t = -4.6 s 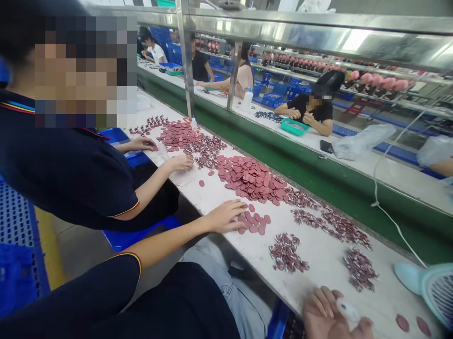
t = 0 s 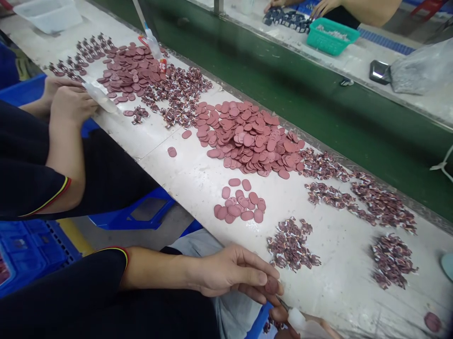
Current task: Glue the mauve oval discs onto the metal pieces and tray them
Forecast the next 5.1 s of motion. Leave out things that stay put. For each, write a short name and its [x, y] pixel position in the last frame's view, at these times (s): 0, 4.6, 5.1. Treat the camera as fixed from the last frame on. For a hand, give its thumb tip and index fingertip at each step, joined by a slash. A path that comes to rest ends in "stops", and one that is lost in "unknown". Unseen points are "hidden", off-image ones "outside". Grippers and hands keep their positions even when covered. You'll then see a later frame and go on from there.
mauve oval disc: [270, 284] [279, 301] [264, 326]
small metal piece: hidden [284, 297] [266, 325]
left hand: [270, 281]/[280, 279] [277, 313]/[272, 302] [265, 222]/[264, 218]

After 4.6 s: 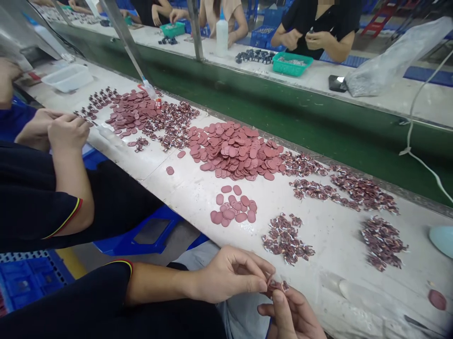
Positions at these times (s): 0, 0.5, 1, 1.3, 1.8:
mauve oval disc: [275, 289] [274, 332] outside outside outside
small metal piece: [279, 284] [276, 330] outside outside outside
left hand: [269, 293]/[268, 289] [257, 221]/[257, 218] [257, 242]/[258, 239] [257, 239]/[265, 231] [249, 231]/[257, 223]

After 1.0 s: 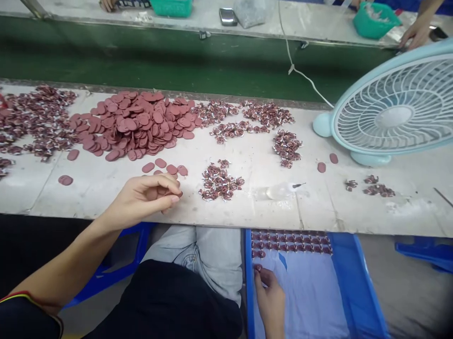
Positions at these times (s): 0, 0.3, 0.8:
left hand: [177, 197]/[178, 193] [171, 193]/[179, 183] [167, 191]/[173, 181]

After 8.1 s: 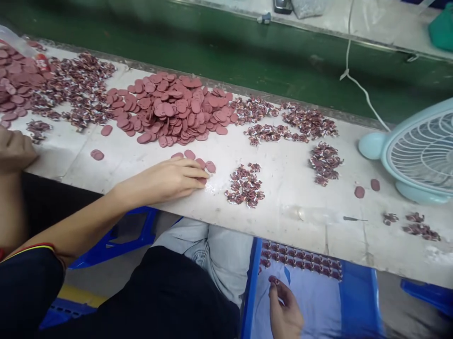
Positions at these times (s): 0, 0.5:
mauve oval disc: [273, 280] [267, 273]
small metal piece: [274, 282] [267, 273]
right hand: [273, 282]/[275, 280] [265, 275]/[266, 275]

